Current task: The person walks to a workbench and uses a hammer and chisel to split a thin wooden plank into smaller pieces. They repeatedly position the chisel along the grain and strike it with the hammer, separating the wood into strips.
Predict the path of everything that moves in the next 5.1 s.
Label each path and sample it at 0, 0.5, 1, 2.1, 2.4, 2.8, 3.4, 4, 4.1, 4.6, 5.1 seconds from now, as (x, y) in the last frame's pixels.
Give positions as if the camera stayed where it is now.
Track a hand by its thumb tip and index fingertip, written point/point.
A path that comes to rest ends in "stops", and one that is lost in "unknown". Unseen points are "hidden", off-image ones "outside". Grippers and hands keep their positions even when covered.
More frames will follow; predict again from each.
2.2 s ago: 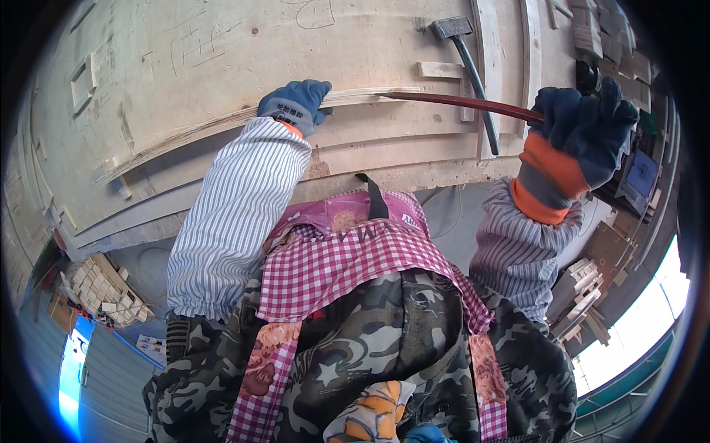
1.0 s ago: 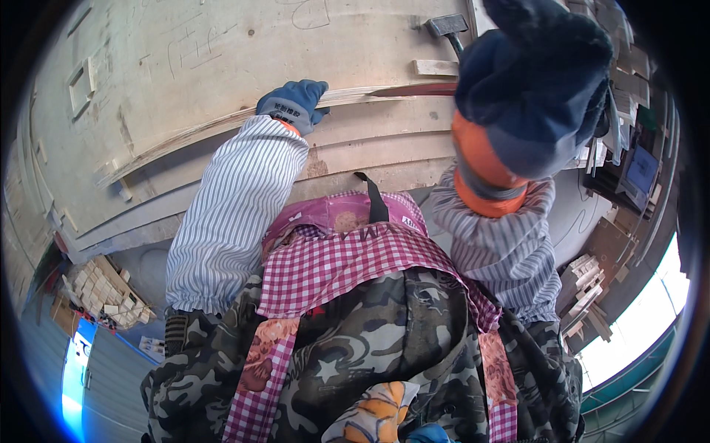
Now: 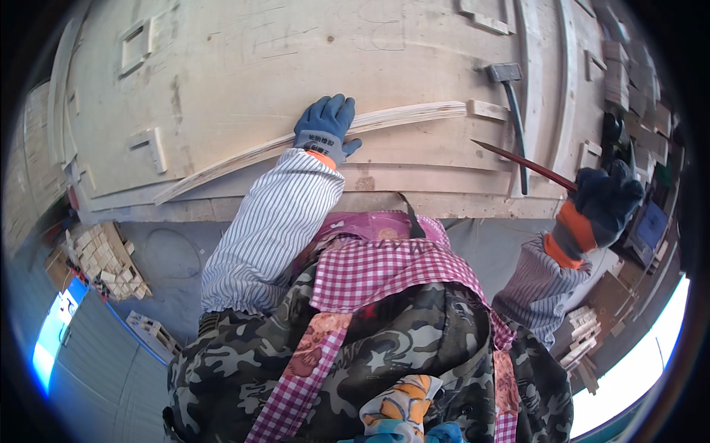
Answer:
red metal pry bar: (532, 166) (507, 156) (513, 157) (560, 206) (552, 202) (552, 195) (541, 194) (538, 195) (541, 195) (548, 195) (548, 191)
long laminated wooden plank: (302, 137) (283, 125) (220, 62) (342, 103) (333, 124) (330, 129) (329, 131) (330, 134) stops
left hand: (354, 143)/(349, 101) (296, 134)/(277, 112) (189, 41)/(177, 50) (370, 120)/(364, 80) (350, 138)/(351, 115) (348, 141)/(350, 118) (350, 143)/(351, 121) (350, 147)/(352, 124) (350, 147)/(353, 125) (347, 149)/(351, 126) (346, 151)/(351, 130)
right hand: (620, 190)/(637, 176) (586, 165)/(570, 146) (582, 166)/(563, 147) (593, 258)/(634, 252) (591, 266)/(630, 253) (582, 282)/(586, 243) (578, 294)/(574, 264) (575, 305)/(577, 273) (594, 293)/(588, 267) (622, 284)/(602, 271) (618, 277)/(605, 258)

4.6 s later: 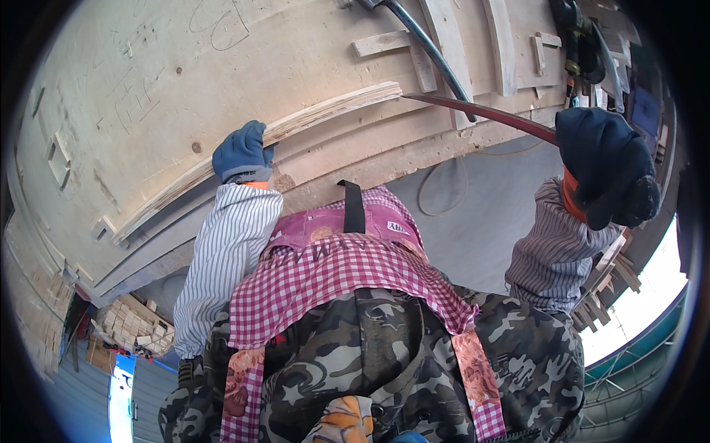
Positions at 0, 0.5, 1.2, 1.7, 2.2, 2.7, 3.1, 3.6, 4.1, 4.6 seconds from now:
red metal pry bar: (488, 113) (486, 108) (487, 106) (474, 116) (481, 115) (472, 131) (448, 139) (470, 80) (455, 127) (455, 86)
long laminated wooden plank: (246, 143) (247, 146) (245, 151) (240, 150) (253, 163) (251, 162) (247, 139) (247, 135) (248, 144) (246, 139)
left hand: (268, 147)/(259, 125) (268, 150)/(261, 128) (263, 156)/(255, 136) (259, 158)/(251, 135) (272, 172)/(266, 147) (264, 174)/(261, 146) (258, 145)/(253, 124) (268, 143)/(260, 120) (263, 150)/(258, 129) (266, 143)/(258, 124)
right hand: (635, 217)/(602, 199) (628, 207)/(602, 181) (651, 187)/(604, 171) (557, 136)/(545, 129) (565, 125)/(549, 123) (553, 169)/(537, 150) (500, 205)/(497, 186) (546, 79)/(538, 77) (513, 156)/(506, 150) (529, 83)/(514, 82)

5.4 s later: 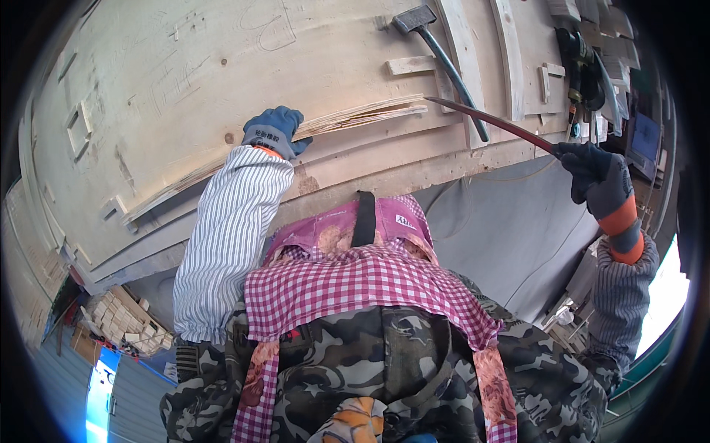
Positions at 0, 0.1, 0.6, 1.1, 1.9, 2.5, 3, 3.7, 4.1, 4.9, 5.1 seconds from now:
red metal pry bar: (499, 123) (484, 125) (439, 126) (425, 110) (427, 115) (423, 126) (422, 114) (409, 147) (381, 131) (384, 116) (382, 137)
long laminated wooden plank: (268, 141) (264, 143) (263, 146) (264, 155) (267, 172) (262, 162) (261, 176) (257, 160) stops
left hand: (306, 143)/(292, 120) (302, 145)/(286, 117) (259, 163)/(241, 141) (260, 170)/(244, 148) (254, 189)/(243, 165) (257, 178)/(242, 155) (254, 192)/(244, 166) (259, 172)/(242, 152) stops
right hand: (575, 160)/(561, 147) (568, 161)/(554, 150) (516, 138)/(504, 136) (495, 100)/(489, 103) (497, 88)/(491, 89) (495, 125)/(487, 121) (489, 86)/(484, 88) (490, 169)/(479, 158) (459, 125)/(450, 122) (454, 89)/(448, 85) (455, 141)/(444, 131)

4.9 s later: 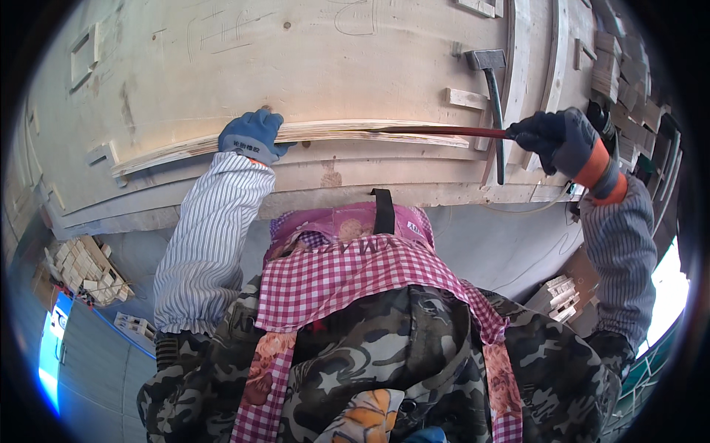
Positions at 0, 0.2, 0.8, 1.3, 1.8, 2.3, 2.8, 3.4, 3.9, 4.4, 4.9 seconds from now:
red metal pry bar: (453, 131) (448, 150) (425, 179) (459, 148) (466, 154) (470, 151) (436, 146) (439, 135) (421, 162) (432, 178) (465, 154)
long laminated wooden plank: (286, 132) (286, 127) (287, 117) (283, 115) (284, 121) (284, 121) (278, 122) (277, 125) (280, 138) (300, 123) (304, 110)
left hand: (287, 147)/(273, 120) (287, 141)/(272, 115) (294, 133)/(276, 106) (293, 131)/(275, 104) (292, 136)/(275, 108) (287, 137)/(269, 112) (290, 138)/(273, 110) (290, 139)/(273, 114) (284, 153)/(271, 127) (309, 142)/(296, 114) (318, 131)/(301, 95)
right hand: (523, 136)/(516, 128) (510, 179)/(503, 166) (461, 236)/(459, 215) (523, 187)/(508, 167) (524, 192)/(515, 188) (532, 192)/(524, 180) (523, 174)/(507, 169) (519, 152)/(509, 149) (496, 192)/(487, 188) (484, 238)/(480, 226) (515, 201)/(516, 182)

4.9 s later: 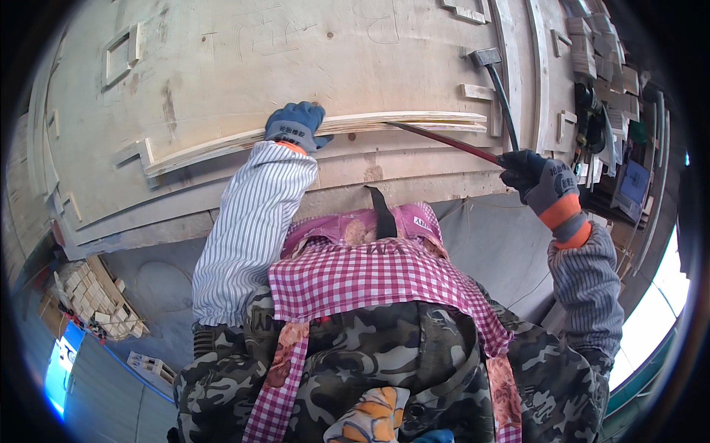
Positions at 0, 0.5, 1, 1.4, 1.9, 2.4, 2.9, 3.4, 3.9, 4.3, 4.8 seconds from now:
red metal pry bar: (453, 142) (453, 159) (468, 117) (472, 98) (471, 89) (490, 146) (472, 136) (474, 140) (476, 142) (478, 142) (479, 134)
long laminated wooden plank: (313, 126) (316, 128) (316, 126) (327, 138) (328, 144) (325, 132) stops
left hand: (326, 144)/(310, 114) (300, 147)/(276, 125) (302, 145)/(277, 120) (304, 157)/(280, 132) (304, 161)/(281, 136) (306, 151)/(282, 126) (303, 149)/(280, 125) stops
right hand: (507, 175)/(505, 158) (504, 204)/(500, 189) (525, 125)/(523, 118) (534, 79)/(527, 73) (524, 63)/(514, 51) (562, 184)/(551, 160) (544, 164)/(533, 143) (544, 169)/(535, 148) (554, 171)/(537, 148) (557, 171)/(539, 148) (566, 157)/(541, 134)

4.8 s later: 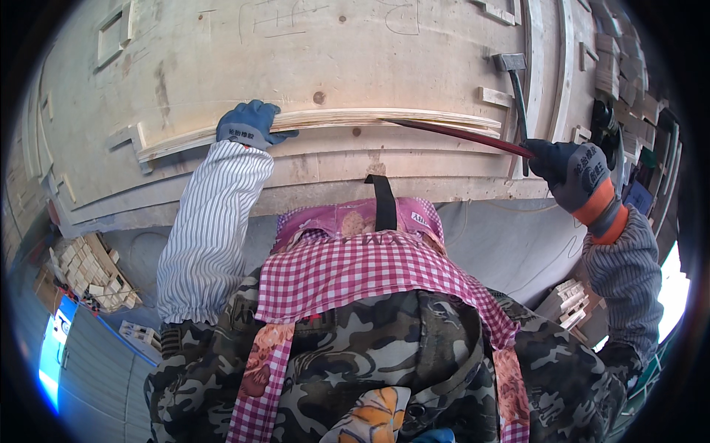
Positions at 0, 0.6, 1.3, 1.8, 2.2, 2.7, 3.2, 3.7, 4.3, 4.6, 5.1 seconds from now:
red metal pry bar: (466, 135) (470, 129) (466, 132) (469, 153) (462, 166) (439, 177) (391, 182) (372, 200) (359, 178) (372, 192) (369, 192)
long laminated wooden plank: (315, 119) (316, 123) (315, 126) (318, 130) (324, 120) (323, 110) (348, 121) (351, 125) (342, 119) (341, 116) (338, 105)
left hand: (292, 137)/(271, 110) (292, 141)/(271, 114) (290, 142)/(270, 115) (299, 149)/(278, 119) (302, 140)/(279, 111) (298, 134)/(276, 101) (349, 141)/(362, 94) (337, 141)/(357, 106) (334, 131)/(352, 104) (334, 130)/(350, 101) (324, 123)/(335, 94)
right hand: (551, 167)/(528, 143) (558, 146)/(538, 132) (542, 151)/(528, 136) (536, 193)/(527, 174) (513, 218)/(511, 195) (473, 235)/(474, 215) (410, 229)/(409, 228) (388, 257)/(389, 255) (376, 222)/(376, 218) (383, 247)/(380, 244) (369, 247)/(368, 235)

